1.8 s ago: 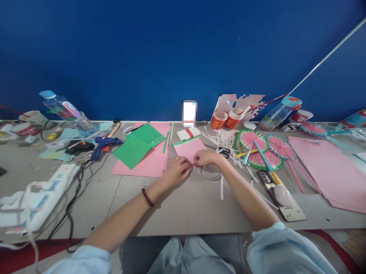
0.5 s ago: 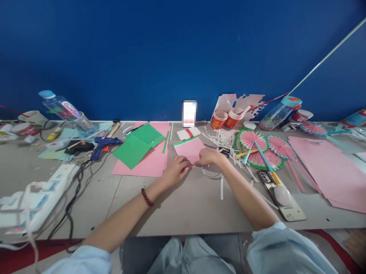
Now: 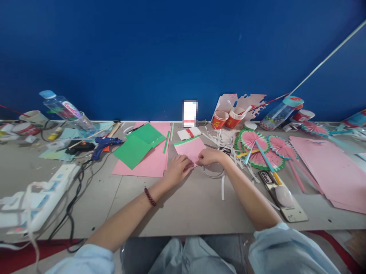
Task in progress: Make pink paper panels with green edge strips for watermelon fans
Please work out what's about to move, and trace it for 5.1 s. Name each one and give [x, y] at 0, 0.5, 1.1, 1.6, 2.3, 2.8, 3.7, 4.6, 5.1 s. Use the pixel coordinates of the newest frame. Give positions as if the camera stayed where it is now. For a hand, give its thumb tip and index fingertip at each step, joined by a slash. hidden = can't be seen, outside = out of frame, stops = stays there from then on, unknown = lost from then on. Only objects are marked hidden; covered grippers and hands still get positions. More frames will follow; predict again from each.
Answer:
right hand: [198, 164]/[205, 166] [198, 167]/[200, 168] [196, 166]/[198, 169] [194, 166]/[198, 170] [191, 166]/[197, 171] [199, 164]/[202, 167] stops

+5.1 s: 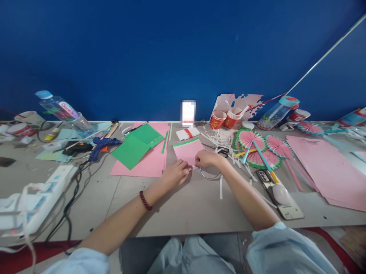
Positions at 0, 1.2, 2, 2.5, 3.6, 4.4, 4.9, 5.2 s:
right hand: [198, 167]/[199, 167] [198, 166]/[200, 167] [201, 165]/[205, 170] [203, 166]/[207, 169] [202, 164]/[203, 166] [200, 166]/[200, 168] stops

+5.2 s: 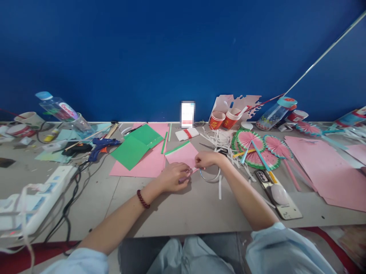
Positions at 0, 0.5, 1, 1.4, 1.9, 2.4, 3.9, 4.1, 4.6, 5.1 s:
left hand: [187, 180]/[188, 180] [187, 175]/[188, 177] [191, 179]/[193, 172] [190, 180]/[193, 172] [190, 180]/[194, 172] [190, 179]/[194, 172] [193, 184]/[197, 170] stops
right hand: [198, 168]/[200, 170] [198, 168]/[200, 170] [199, 168]/[201, 171] [198, 167]/[202, 168] [201, 166]/[200, 167] [201, 167]/[200, 167] [200, 164]/[205, 165] [202, 165]/[204, 165] [202, 165]/[206, 165] [202, 166]/[208, 168]

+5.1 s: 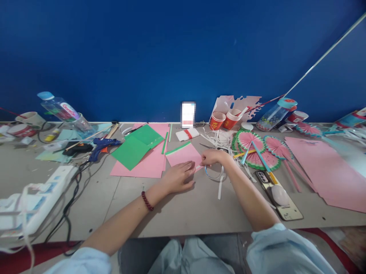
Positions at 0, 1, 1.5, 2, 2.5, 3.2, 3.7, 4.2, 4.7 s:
roll of double-sided tape: [215, 172] [211, 173] [214, 171] [214, 171] [214, 172] [214, 171] [214, 169] [211, 167] [206, 152]
left hand: [193, 182]/[197, 170] [194, 182]/[198, 171] [193, 181]/[197, 171] [193, 181]/[197, 171] [193, 182]/[197, 172] [193, 181]/[197, 172] [193, 182]/[198, 171] [191, 178]/[195, 170] [199, 185]/[203, 178]
right hand: [202, 166]/[208, 168] [200, 167]/[204, 169] [203, 166]/[205, 169] [202, 165]/[205, 167] [201, 165]/[204, 166] [199, 165]/[202, 163] [198, 162]/[206, 163] [199, 162]/[201, 162] [197, 155]/[198, 156]

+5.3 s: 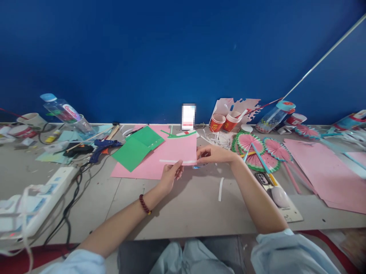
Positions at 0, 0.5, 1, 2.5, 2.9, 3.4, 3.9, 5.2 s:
pink paper panel with green edge strip: [179, 150] [174, 156] [173, 162] [176, 163] [175, 163] [171, 161] stops
roll of double-sided tape: [202, 161] [199, 164] [197, 169] [198, 171] [197, 172] [191, 166] [189, 163] [192, 166]
black-handled scissors: [218, 152] [218, 152] [218, 152] [218, 152] [226, 147] [243, 138] [196, 196] [192, 195]
left hand: [181, 160]/[181, 171] [181, 161]/[180, 171] [186, 166]/[188, 170] [185, 167]/[190, 178] [185, 168]/[188, 178] [179, 164]/[182, 174] stops
right hand: [198, 163]/[197, 163] [193, 161]/[193, 163] [192, 172]/[191, 171] [224, 156]/[222, 155] [233, 148]/[229, 146] [241, 146]/[246, 147] [198, 201]/[196, 206] [193, 200]/[190, 203]

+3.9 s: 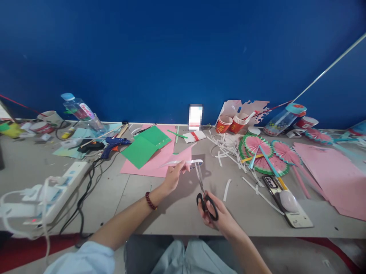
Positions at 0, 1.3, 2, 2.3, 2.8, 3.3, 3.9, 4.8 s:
black-handled scissors: [204, 194] [200, 194] [199, 190] [199, 189] stops
right hand: [206, 200]/[203, 205] [201, 198]/[197, 202] [199, 195]/[195, 199] [198, 194]/[195, 198] [199, 193]/[197, 196] stops

